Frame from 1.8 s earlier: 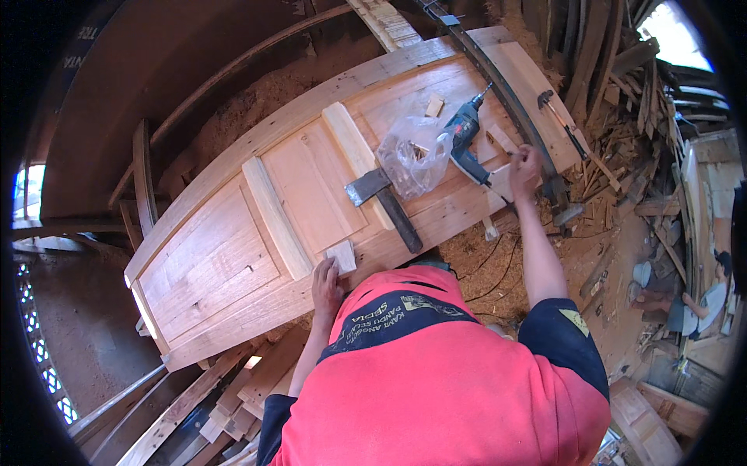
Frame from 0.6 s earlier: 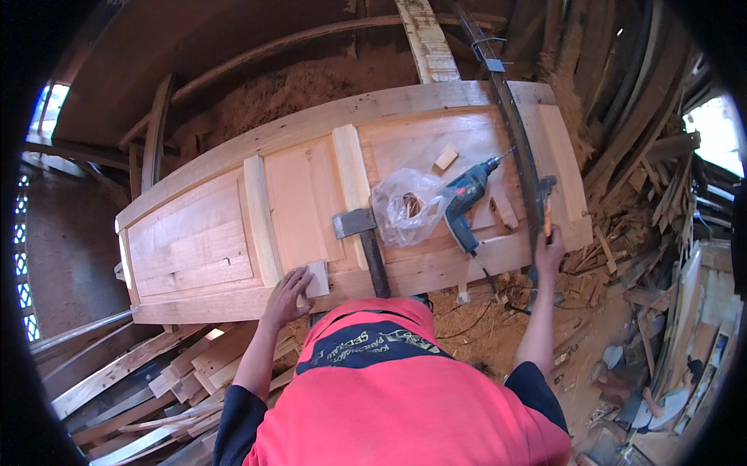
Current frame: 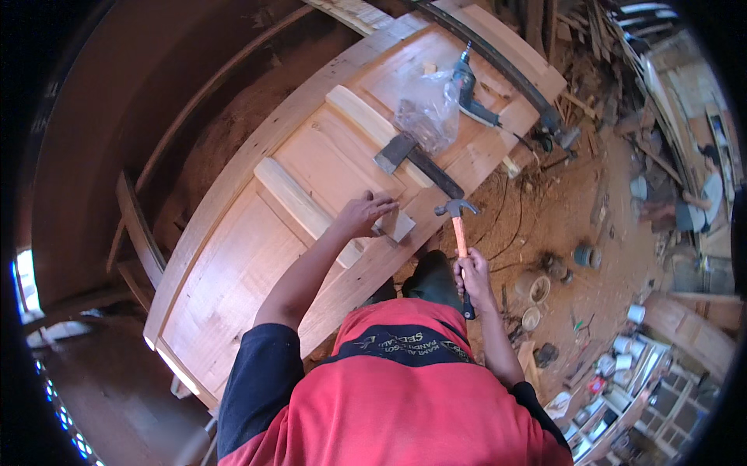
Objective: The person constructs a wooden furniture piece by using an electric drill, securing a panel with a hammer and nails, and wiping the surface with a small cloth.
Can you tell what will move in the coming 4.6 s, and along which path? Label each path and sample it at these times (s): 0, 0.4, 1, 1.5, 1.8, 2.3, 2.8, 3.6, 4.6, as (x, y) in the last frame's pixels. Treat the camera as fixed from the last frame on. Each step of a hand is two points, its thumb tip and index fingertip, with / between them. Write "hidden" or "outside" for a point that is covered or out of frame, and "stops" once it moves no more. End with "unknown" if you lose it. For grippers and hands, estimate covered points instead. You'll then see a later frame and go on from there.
small square wooden block: (396, 225) (393, 219) (394, 219) (394, 218) (394, 217) (394, 217) (397, 193) (402, 214) (403, 213)
claw hammer with orange and black handle: (461, 247) (416, 272) (412, 275) (401, 271) (395, 271) (407, 273) (428, 278) (412, 265) (409, 266)
left hand: (375, 237)/(396, 205) (371, 227)/(396, 201) (373, 226)/(396, 200) (372, 225)/(397, 198) (373, 226)/(397, 200) (371, 226)/(395, 199) (383, 210)/(392, 174) (383, 220)/(403, 194) (381, 219)/(404, 193)
right hand: (456, 256)/(453, 252) (405, 273)/(399, 281) (399, 270)/(394, 277) (388, 272)/(387, 279) (394, 272)/(392, 279) (391, 272)/(388, 279) (420, 275)/(417, 283) (406, 263)/(399, 273) (398, 265)/(395, 273)

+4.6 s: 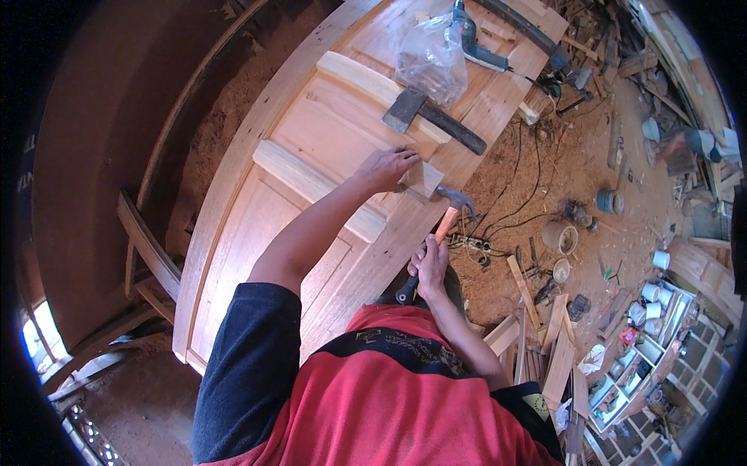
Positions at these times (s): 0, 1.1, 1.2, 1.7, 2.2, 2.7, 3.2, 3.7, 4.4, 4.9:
small square wooden block: (423, 178) (345, 218) (310, 247) (355, 267) (356, 264) stops
claw hammer with orange and black handle: (439, 235) (501, 255) (501, 251) (446, 206) (415, 232) (414, 282) (404, 254) (399, 261) (415, 269) (413, 266)
left hand: (399, 188)/(420, 157) (349, 237)/(345, 217) (318, 263)/(309, 242) (362, 277)/(346, 253) (375, 277)/(358, 257) (356, 292)/(347, 264) (348, 290)/(346, 263) (350, 289)/(345, 263) (368, 285)/(347, 263) (353, 272)/(339, 256)
right hand: (426, 235)/(424, 245) (492, 258)/(493, 268) (493, 252)/(495, 261) (440, 216)/(450, 221) (429, 244)/(431, 234) (423, 277)/(418, 265) (415, 248)/(408, 240) (410, 258)/(400, 248) (425, 274)/(418, 261) (425, 266)/(417, 255)

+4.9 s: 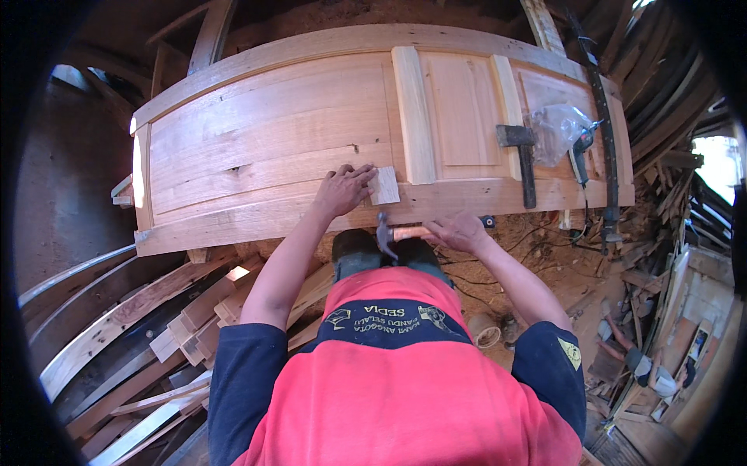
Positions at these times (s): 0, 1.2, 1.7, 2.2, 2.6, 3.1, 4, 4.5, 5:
small square wooden block: (383, 185) (363, 189) (263, 199) (181, 217) (182, 215) stops
claw hammer with orange and black handle: (420, 231) (446, 184) (376, 159) (235, 199) (207, 247) (199, 253) (199, 245) (194, 243) (194, 243)
left hand: (370, 191)/(371, 171) (361, 211)/(352, 175) (277, 212)/(262, 193) (189, 228)/(179, 214) (189, 221)/(182, 213) stops
right hand: (429, 239)/(431, 226) (448, 194)/(450, 193) (375, 168)/(382, 168) (243, 206)/(246, 194) (213, 247)/(212, 241) (203, 256)/(200, 248) (204, 246)/(202, 239) stops

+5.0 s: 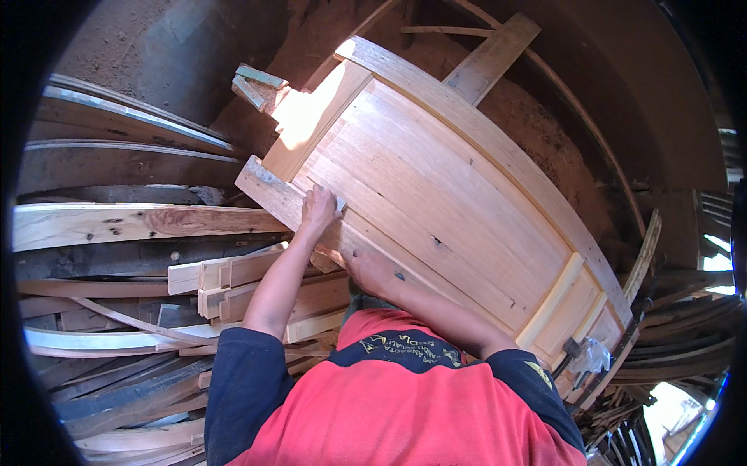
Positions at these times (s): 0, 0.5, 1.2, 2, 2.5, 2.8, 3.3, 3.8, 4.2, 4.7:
small square wooden block: (335, 202) (332, 213) (426, 274) (500, 328) (501, 328) (501, 327) (501, 327) (501, 327) (499, 332) (510, 324)
claw hammer with orange and black handle: (340, 256) (367, 253) (474, 321) (480, 375) (479, 372) (479, 371) (483, 366) (492, 362) (507, 358) (533, 363)
left hand: (335, 213)/(330, 202) (354, 224)/(333, 203) (423, 280)/(411, 259) (497, 326)/(488, 312) (496, 325)/(488, 310) (496, 325)/(488, 310) (497, 326)/(487, 312) (497, 327)/(486, 311) (490, 333)/(485, 314) (500, 325)/(498, 302)
right hand: (347, 265)/(347, 257) (373, 262)/(374, 254) (472, 340)/(474, 329) (483, 384)/(482, 375) (483, 378)/(483, 367) (484, 379)/(485, 369) (487, 375)/(487, 367) (493, 369)/(496, 359) (506, 373)/(505, 368) (529, 366)/(524, 368)

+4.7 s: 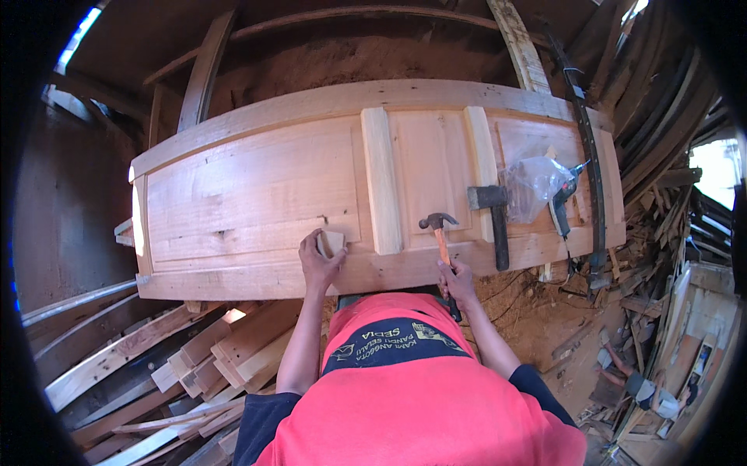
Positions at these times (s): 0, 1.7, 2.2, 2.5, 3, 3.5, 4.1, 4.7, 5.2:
small square wooden block: (330, 242) (344, 222) (344, 222) (344, 222) (344, 222) (346, 231) (353, 259) stops
claw hammer with orange and black handle: (444, 255) (391, 147) (391, 146) (396, 146) (427, 205) (427, 248) (405, 289) (388, 306) (392, 291)
left hand: (342, 249)/(317, 231) (381, 95)/(385, 112) (380, 93)/(385, 113) (380, 95)/(383, 115) (374, 87)/(370, 92) (356, 250)/(340, 219) (347, 277)/(350, 246) (330, 275)/(347, 248) (326, 271)/(346, 246)
right hand: (439, 263)/(439, 269) (389, 158)/(397, 154) (392, 154)/(400, 157) (395, 154)/(403, 158) (420, 213)/(421, 220) (423, 262)/(424, 266) (407, 305)/(412, 305) (390, 312)/(397, 305) (395, 301)/(403, 293)

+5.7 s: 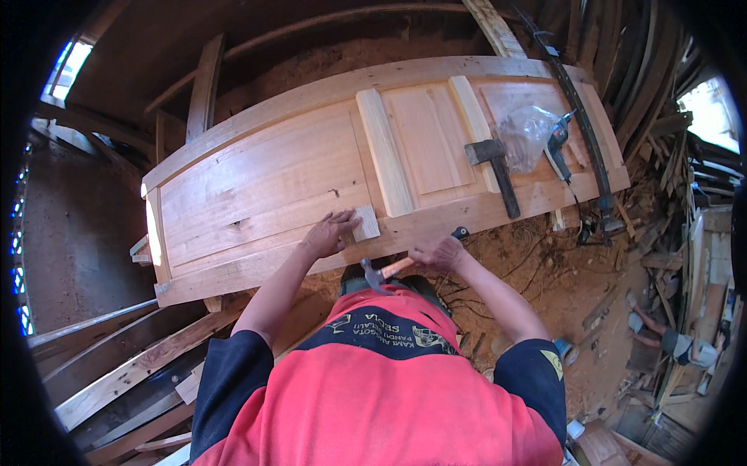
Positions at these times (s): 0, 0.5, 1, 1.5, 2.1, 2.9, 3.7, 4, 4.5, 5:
small square wooden block: (364, 224) (364, 223) (365, 223) (365, 221) (364, 220) (367, 223) (248, 245) (227, 225) (219, 228) (219, 228)
claw hammer with orange and black handle: (405, 262) (407, 255) (410, 261) (408, 255) (408, 251) (457, 257) (333, 226) (309, 223) (278, 226) (279, 228)
left hand: (340, 243)/(359, 218) (340, 242)/(359, 218) (343, 238)/(359, 218) (343, 237)/(360, 217) (345, 234)/(358, 217) (377, 242)/(364, 206) (267, 253)/(238, 237) (245, 235)/(219, 221) (270, 219)/(258, 200) (307, 229)/(305, 219)
right hand: (416, 261)/(419, 250) (413, 260)/(417, 251) (418, 267)/(422, 258) (415, 259)/(418, 248) (416, 259)/(419, 248) (454, 267)/(459, 267) (344, 239)/(347, 223) (320, 241)/(321, 225) (281, 232)/(283, 222) (460, 254)/(462, 250)

